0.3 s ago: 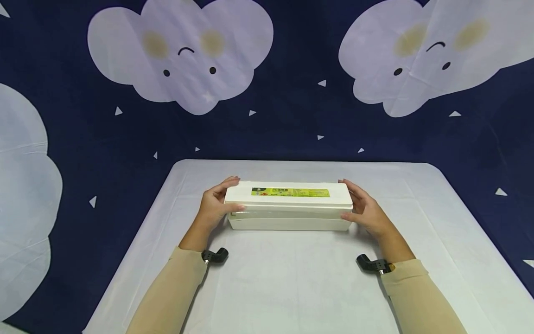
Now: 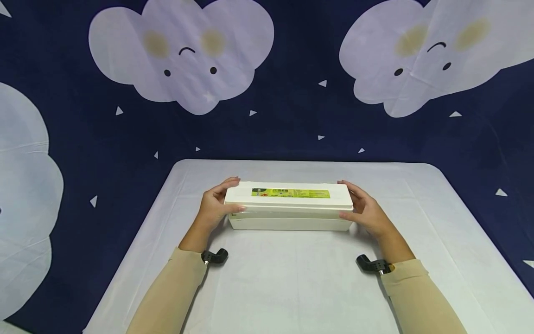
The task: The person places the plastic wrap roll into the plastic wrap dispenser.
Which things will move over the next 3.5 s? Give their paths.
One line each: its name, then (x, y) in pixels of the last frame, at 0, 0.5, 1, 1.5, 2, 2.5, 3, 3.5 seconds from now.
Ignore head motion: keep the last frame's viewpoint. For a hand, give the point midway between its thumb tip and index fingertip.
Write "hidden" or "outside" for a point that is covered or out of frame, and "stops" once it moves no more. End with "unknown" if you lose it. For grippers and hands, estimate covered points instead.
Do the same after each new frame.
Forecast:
left hand: (241, 196) (241, 198) (241, 200) (242, 203) (244, 207) (245, 209) (245, 205) (246, 202)

